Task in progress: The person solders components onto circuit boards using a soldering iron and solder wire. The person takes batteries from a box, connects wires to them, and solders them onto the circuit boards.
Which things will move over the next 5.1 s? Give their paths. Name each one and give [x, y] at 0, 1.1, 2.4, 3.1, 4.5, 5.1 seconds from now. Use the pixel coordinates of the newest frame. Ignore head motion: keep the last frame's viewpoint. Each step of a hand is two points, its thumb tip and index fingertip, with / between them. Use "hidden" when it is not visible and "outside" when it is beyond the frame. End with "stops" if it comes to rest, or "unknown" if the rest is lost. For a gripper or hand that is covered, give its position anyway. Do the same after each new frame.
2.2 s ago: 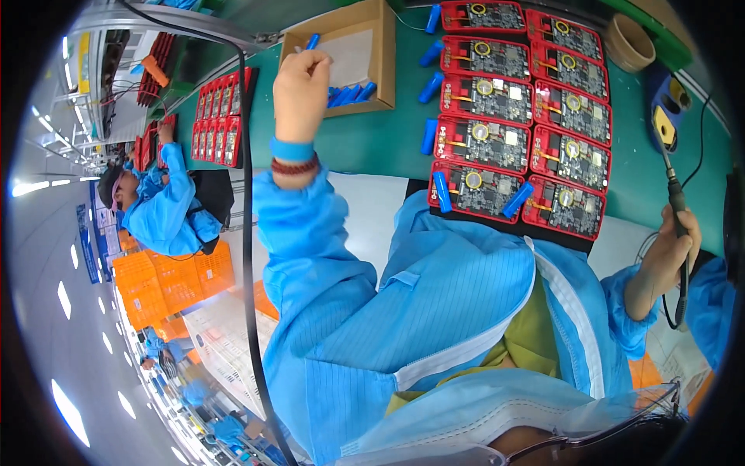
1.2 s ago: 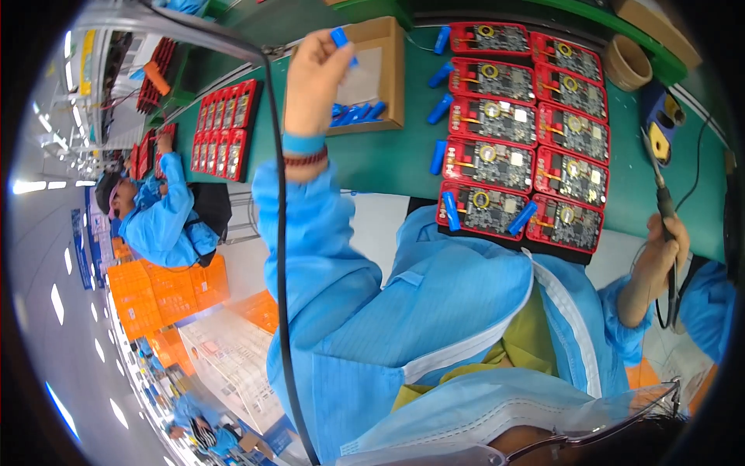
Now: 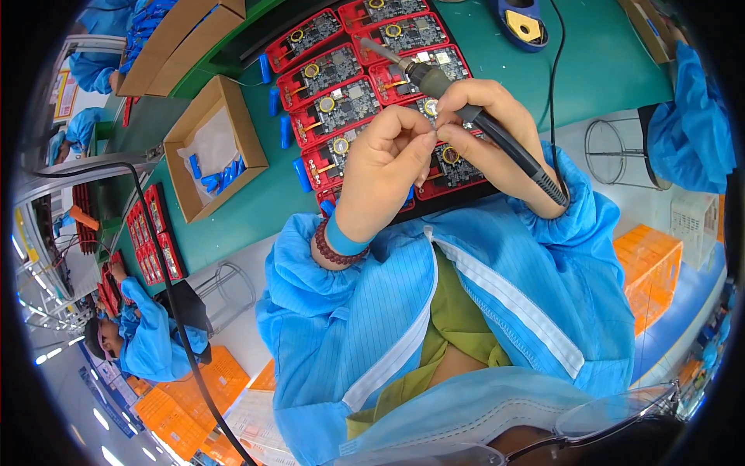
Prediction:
soldering iron: [466, 111] [530, 58] [509, 114] [501, 114] [511, 109] [575, 83]
left hand: [432, 138]/[430, 136] [354, 110]/[353, 108] [409, 110]/[407, 109] [410, 108]/[407, 107] [411, 112]/[409, 111] [374, 105]/[371, 100]
right hand: [445, 128]/[444, 102] [510, 67]/[511, 51] [503, 117]/[497, 118] [494, 118]/[491, 117] [511, 111]/[501, 111] [613, 98]/[581, 85]

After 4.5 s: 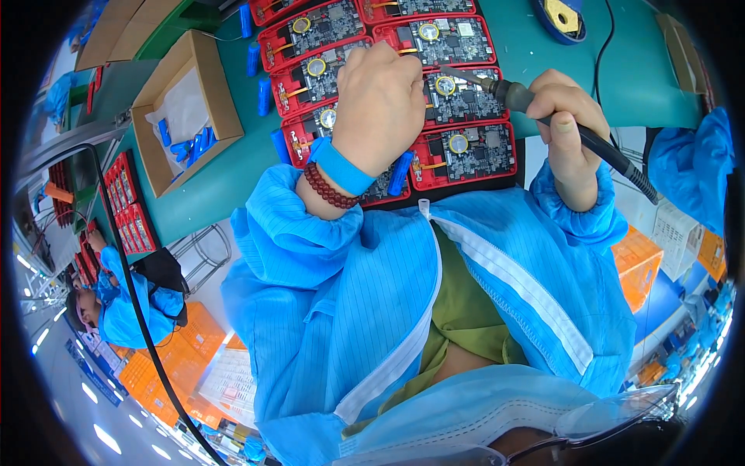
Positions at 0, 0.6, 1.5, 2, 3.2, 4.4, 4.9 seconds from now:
soldering iron: [542, 110] [612, 96] [610, 93] [481, 73] [486, 88] hidden [491, 39]
blue cylindrical battery: hidden hidden [169, 125] [433, 110] hidden hidden [401, 137]
left hand: [415, 84]/[413, 82] [373, 73]/[370, 67] [160, 126]/[159, 113] [408, 80]/[415, 81] [444, 100]/[444, 97] [378, 37]/[374, 42] [450, 72]/[452, 79]
right hand: [544, 114]/[528, 108] [651, 128]/[619, 99] [646, 120]/[614, 97] [447, 105]/[455, 57] [470, 103]/[472, 85] unknown

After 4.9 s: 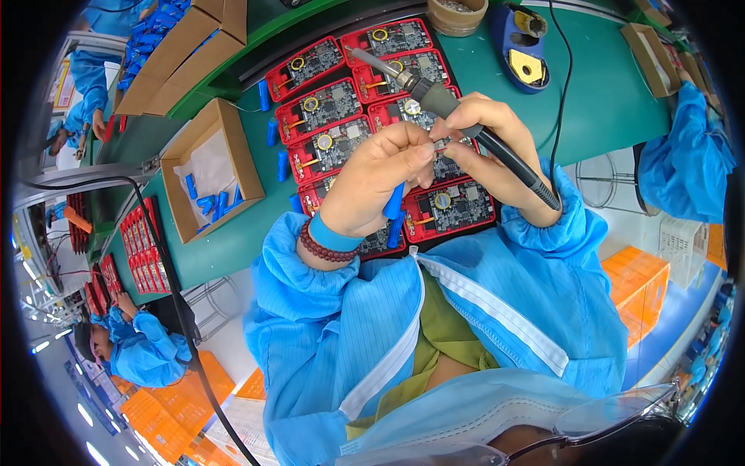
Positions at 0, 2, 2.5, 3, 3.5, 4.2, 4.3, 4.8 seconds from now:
soldering iron: [456, 114] [485, 112] [481, 110] [482, 113] [497, 116] [546, 112] [547, 109] [536, 119]
blue cylindrical battery: [395, 200] hidden hidden hidden hidden [365, 132] stops
blue cylindrical battery: [191, 186] [191, 186] [191, 186] [191, 186] [191, 186] [191, 186] [198, 185] [249, 179]
right hand: [446, 150]/[446, 122] [469, 108]/[466, 107] [462, 107]/[460, 104] [464, 111]/[462, 108] [482, 114]/[476, 110] [573, 121]/[557, 107] [571, 117]/[554, 103] [558, 121]/[544, 109]

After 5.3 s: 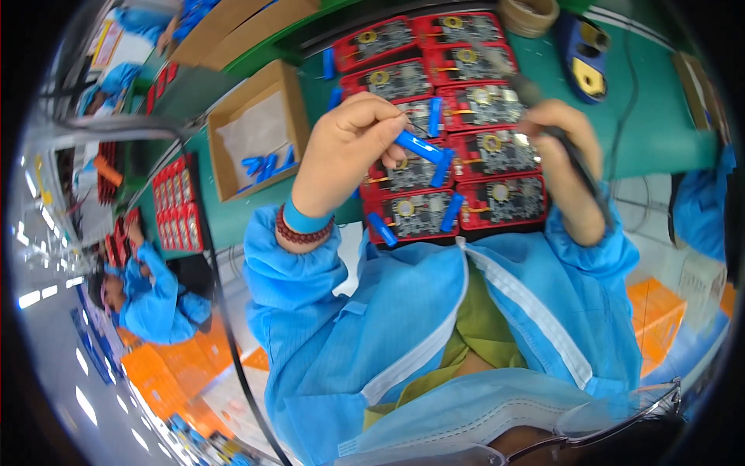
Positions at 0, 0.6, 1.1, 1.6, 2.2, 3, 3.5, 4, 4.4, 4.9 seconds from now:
soldering iron: [553, 128] [542, 122] [534, 121] [528, 130] hidden [555, 46] [543, 61] stops
blue cylindrical battery: [419, 147] [492, 151] hidden hidden hidden hidden hidden hidden hidden hidden
left hand: [399, 120]/[407, 120] [495, 132]/[494, 129] [495, 133]/[496, 128] [486, 128]/[490, 123] [427, 79]/[425, 86] [446, 40]/[436, 44] [447, 52]/[438, 55] [447, 52]/[439, 55] [447, 54]/[443, 59] [445, 55]/[445, 59]
right hand: [539, 140]/[536, 114] [518, 130]/[524, 105] [517, 132]/[521, 112] [523, 139]/[522, 120] unknown

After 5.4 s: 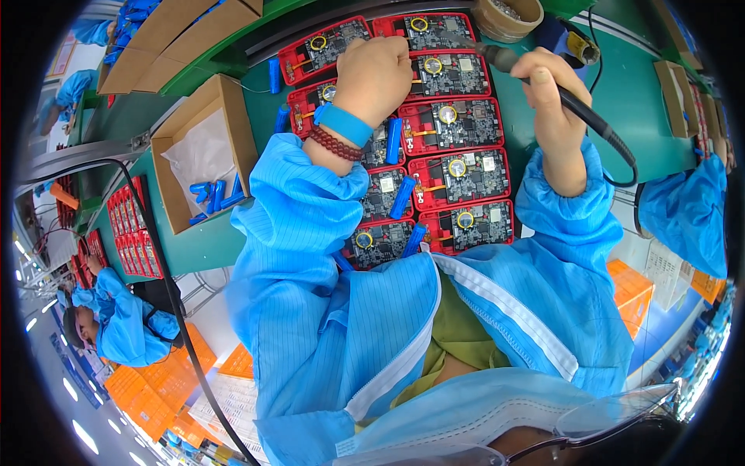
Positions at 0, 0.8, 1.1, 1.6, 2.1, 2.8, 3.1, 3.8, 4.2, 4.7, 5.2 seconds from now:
soldering iron: [541, 82] [602, 120] [598, 124] [545, 138] [502, 140] [482, 162] [487, 156] hidden [600, 24] [499, 22] [493, 24]
blue cylindrical battery: hidden hidden [202, 183] [365, 173] [449, 195] hidden hidden hidden hidden hidden hidden
left hand: [401, 62]/[401, 66] [210, 163]/[211, 154] [203, 186]/[204, 174] [337, 161]/[345, 149] [447, 158]/[446, 160] [449, 163]/[444, 160] [453, 160]/[452, 157] [370, 38]/[366, 44] [381, 18]/[377, 21] [390, 21]/[386, 23] [389, 21]/[387, 23]
right hand: [530, 69]/[515, 68] [617, 135]/[603, 119] [611, 135]/[594, 119] [528, 156]/[527, 128] [475, 163]/[478, 128] [468, 172]/[465, 158] [483, 168]/[483, 155] unknown

